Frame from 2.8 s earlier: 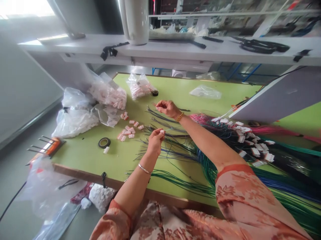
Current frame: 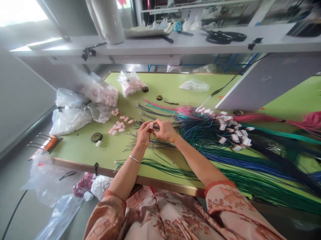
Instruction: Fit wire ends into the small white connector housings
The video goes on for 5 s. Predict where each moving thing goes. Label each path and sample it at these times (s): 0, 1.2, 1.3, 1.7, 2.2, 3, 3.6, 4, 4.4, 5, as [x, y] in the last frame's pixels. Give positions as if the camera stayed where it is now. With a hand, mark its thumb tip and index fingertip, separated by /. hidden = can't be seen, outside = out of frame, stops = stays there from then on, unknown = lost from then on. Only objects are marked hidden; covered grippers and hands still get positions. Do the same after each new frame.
small white connector housing: [151, 125] [223, 116] hidden hidden hidden hidden hidden hidden hidden hidden
small white connector housing: hidden hidden hidden hidden [111, 133] [115, 150] [127, 152] [129, 155] [128, 157] [128, 158]
thin green wire: hidden hidden hidden [136, 159] [133, 149] [128, 152] [133, 155] [134, 156] [134, 159] hidden
left hand: [151, 124]/[150, 122] [135, 128]/[136, 126] [124, 132]/[126, 131] [114, 142]/[120, 134] [115, 142]/[118, 139] [117, 150]/[119, 145] [127, 155]/[128, 148] [131, 157]/[131, 152] [130, 158]/[130, 154] [129, 159]/[130, 154]
right hand: [153, 130]/[153, 125] [219, 119]/[227, 110] [217, 122]/[218, 116] [137, 159]/[136, 159] [132, 152]/[132, 152] [127, 153]/[130, 154] [134, 158]/[137, 160] [135, 159]/[136, 161] [134, 160]/[134, 161] [144, 136]/[144, 137]

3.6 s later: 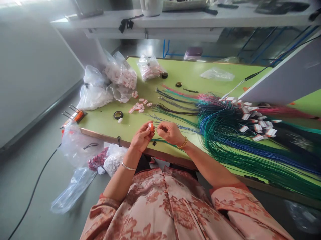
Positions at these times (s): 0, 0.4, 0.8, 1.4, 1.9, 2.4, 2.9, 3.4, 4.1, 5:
small white connector housing: [151, 125] [153, 129] [152, 131] [151, 132] [151, 133] [149, 130] [152, 130] [153, 131] [155, 132] [152, 131]
thin dark wire: hidden hidden hidden [161, 117] [149, 112] [153, 123] [157, 132] [158, 133] [158, 134] hidden
left hand: [152, 128]/[152, 122] [155, 130]/[154, 127] [155, 131]/[152, 129] [153, 132]/[151, 130] [153, 134]/[152, 131] [151, 132]/[150, 129] [153, 132]/[151, 128] [155, 132]/[153, 129] [157, 131]/[154, 130] [154, 131]/[152, 128]
right hand: [158, 131]/[160, 133] [158, 133]/[159, 135] [156, 135]/[155, 136] [162, 117]/[162, 118] [150, 115]/[149, 115] [153, 125]/[154, 126] [158, 134]/[159, 135] [158, 134]/[160, 136] [158, 135]/[161, 137] [159, 106]/[159, 107]

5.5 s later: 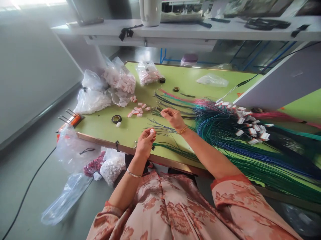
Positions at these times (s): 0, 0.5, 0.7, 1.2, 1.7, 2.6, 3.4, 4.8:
small white connector housing: [152, 131] [156, 129] [156, 129] [157, 130] [157, 131] [157, 131] [157, 131] [163, 129]
thin dark wire: [161, 113] [163, 130] [163, 131] [163, 133] [162, 133] hidden hidden hidden
thin dark wire: hidden hidden hidden hidden hidden [166, 112] [157, 110] [167, 130]
left hand: [154, 132]/[153, 130] [158, 130]/[155, 126] [157, 130]/[155, 126] [158, 131]/[156, 128] [160, 131]/[157, 129] [159, 131]/[157, 129] [159, 130]/[156, 129] [165, 129]/[162, 127]
right hand: [161, 113]/[162, 115] [164, 131]/[165, 135] [164, 132]/[165, 136] [163, 134]/[165, 138] [161, 135]/[162, 139] [167, 113]/[166, 115] [157, 113]/[157, 114] [165, 131]/[167, 133]

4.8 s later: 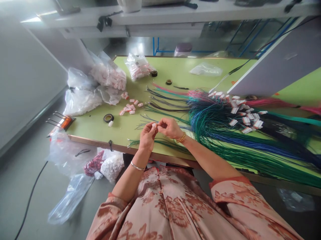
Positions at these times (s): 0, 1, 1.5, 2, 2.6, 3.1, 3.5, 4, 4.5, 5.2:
small white connector housing: [154, 125] [153, 123] [153, 125] [153, 125] [153, 125] [154, 121] [155, 122] [156, 123] [156, 123] [159, 113]
thin dark wire: hidden hidden hidden [167, 96] [149, 97] [159, 121] [160, 122] [160, 123] [159, 125] hidden
left hand: [156, 126]/[154, 124] [155, 122]/[153, 121] [155, 124]/[153, 123] [155, 124]/[153, 123] [155, 124]/[153, 123] [156, 121]/[153, 120] [157, 122]/[155, 120] [159, 123]/[156, 121] [159, 122]/[156, 122] [162, 113]/[160, 111]
right hand: [157, 128]/[159, 129] [165, 108]/[164, 110] [168, 105]/[167, 104] [167, 96]/[168, 99] [150, 100]/[151, 100] [159, 122]/[160, 123] [160, 124]/[162, 125] [160, 125]/[161, 126] [159, 125]/[161, 127] [168, 96]/[167, 97]

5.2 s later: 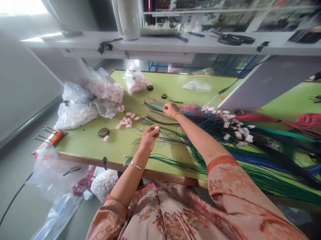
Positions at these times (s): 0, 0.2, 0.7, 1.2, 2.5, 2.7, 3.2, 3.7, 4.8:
thin dark wire: hidden [164, 109] [157, 105] [144, 107] [157, 130] [157, 130] hidden hidden hidden
thin teal wire: hidden hidden hidden hidden hidden hidden hidden [162, 106] [159, 126]
right hand: [165, 110]/[164, 110] [165, 112]/[164, 112] [158, 106]/[158, 107] [143, 108]/[144, 109] [158, 130]/[157, 132] [157, 130]/[157, 132] [160, 109]/[159, 110] [162, 107]/[163, 107] [160, 127]/[159, 127]

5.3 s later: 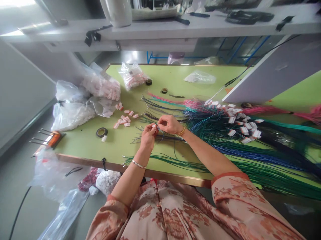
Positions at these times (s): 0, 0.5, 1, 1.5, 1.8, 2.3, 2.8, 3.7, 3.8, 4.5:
small white connector housing: [154, 127] [155, 127] [157, 121] stops
thin pink wire: hidden hidden hidden hidden [162, 98] [151, 93] [150, 93] [146, 101] [146, 101] [154, 110]
left hand: [157, 125]/[154, 125] [158, 125]/[155, 125] [160, 121]/[156, 120] [161, 119]/[158, 119] [161, 119]/[159, 119] [160, 119]/[158, 119] stops
right hand: [159, 126]/[159, 126] [159, 126]/[159, 127] [163, 115]/[162, 116] [165, 97]/[163, 97] [163, 98]/[163, 99] [152, 91]/[151, 92] [152, 92]/[150, 93] [145, 104]/[145, 104] [146, 105]/[145, 104] [155, 111]/[155, 112]

